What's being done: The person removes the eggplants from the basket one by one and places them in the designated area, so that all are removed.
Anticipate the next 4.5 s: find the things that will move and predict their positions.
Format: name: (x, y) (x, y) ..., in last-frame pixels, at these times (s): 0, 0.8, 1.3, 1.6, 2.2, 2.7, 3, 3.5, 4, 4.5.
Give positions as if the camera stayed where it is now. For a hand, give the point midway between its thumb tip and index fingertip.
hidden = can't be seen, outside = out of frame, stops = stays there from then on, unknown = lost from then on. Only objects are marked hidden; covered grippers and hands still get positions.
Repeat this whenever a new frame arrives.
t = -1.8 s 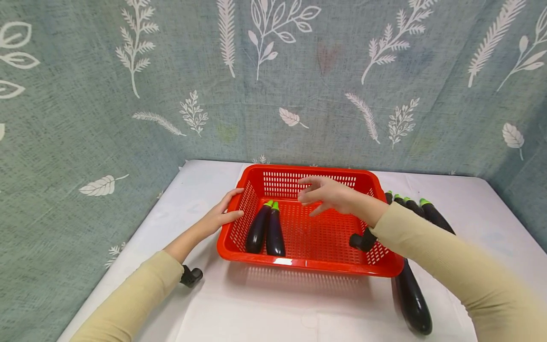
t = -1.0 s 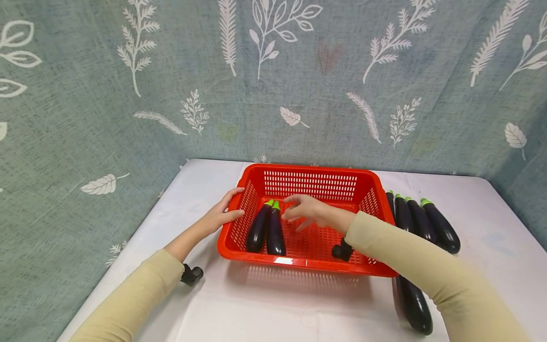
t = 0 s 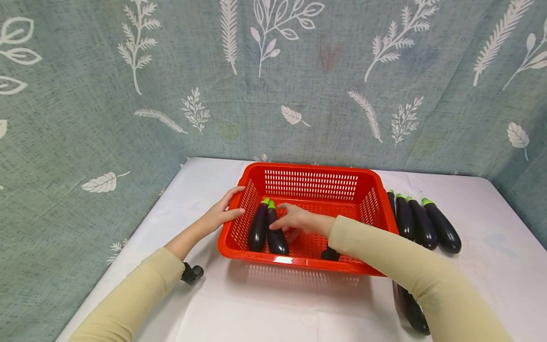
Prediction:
dark purple eggplant: (276, 231) (275, 231) (277, 229) (278, 224) (280, 215) (284, 205) (294, 204) (318, 202) (349, 203) (380, 208)
right hand: (263, 217) (259, 218) (261, 216) (264, 209) (266, 197) (270, 187) (281, 184) (307, 181) (337, 181) (369, 184)

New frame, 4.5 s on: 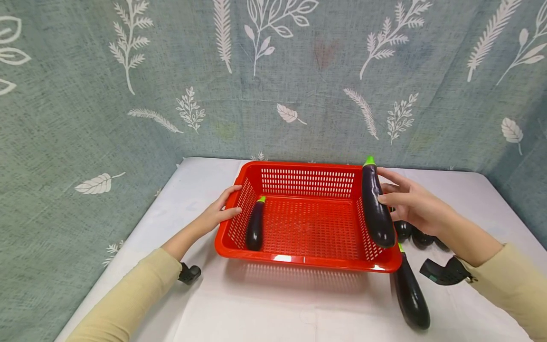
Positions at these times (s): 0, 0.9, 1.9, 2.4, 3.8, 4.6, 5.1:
dark purple eggplant: (376, 205) (426, 238) (430, 276) (430, 280) (434, 284) (440, 284) (440, 284)
right hand: (365, 182) (414, 216) (413, 250) (414, 257) (418, 263) (423, 246) (422, 221)

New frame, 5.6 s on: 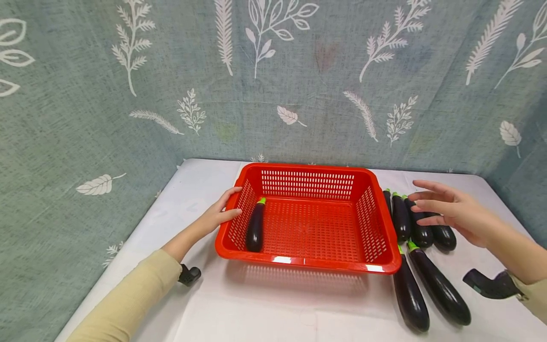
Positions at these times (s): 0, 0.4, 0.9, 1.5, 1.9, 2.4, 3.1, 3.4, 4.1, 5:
right hand: (404, 192) (379, 172) (345, 160) (303, 166) (286, 176) (261, 192) (249, 206) (250, 209) (245, 216) (247, 207)

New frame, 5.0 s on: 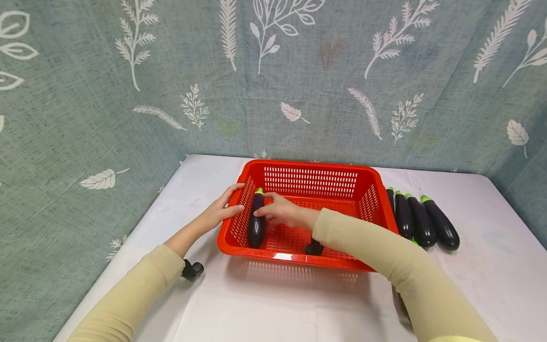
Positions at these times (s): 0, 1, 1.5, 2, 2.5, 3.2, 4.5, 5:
dark purple eggplant: (257, 219) (267, 201) (274, 193) (295, 188) (315, 193) (352, 200) (446, 230) (466, 258)
right hand: (249, 204) (258, 185) (265, 177) (285, 170) (305, 173) (342, 179) (435, 209) (456, 236)

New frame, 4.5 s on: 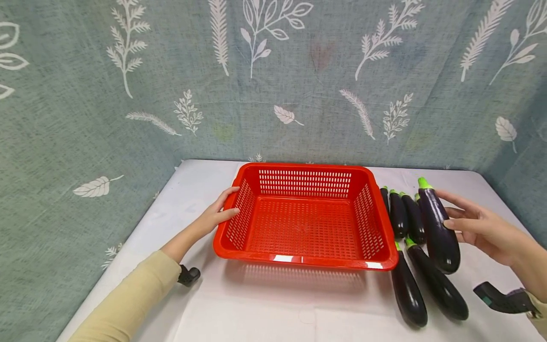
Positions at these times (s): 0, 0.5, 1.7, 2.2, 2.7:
dark purple eggplant: (438, 227) (459, 253) (465, 276) (456, 281) hidden
right hand: (426, 207) (448, 232) (446, 249) (435, 253) unknown

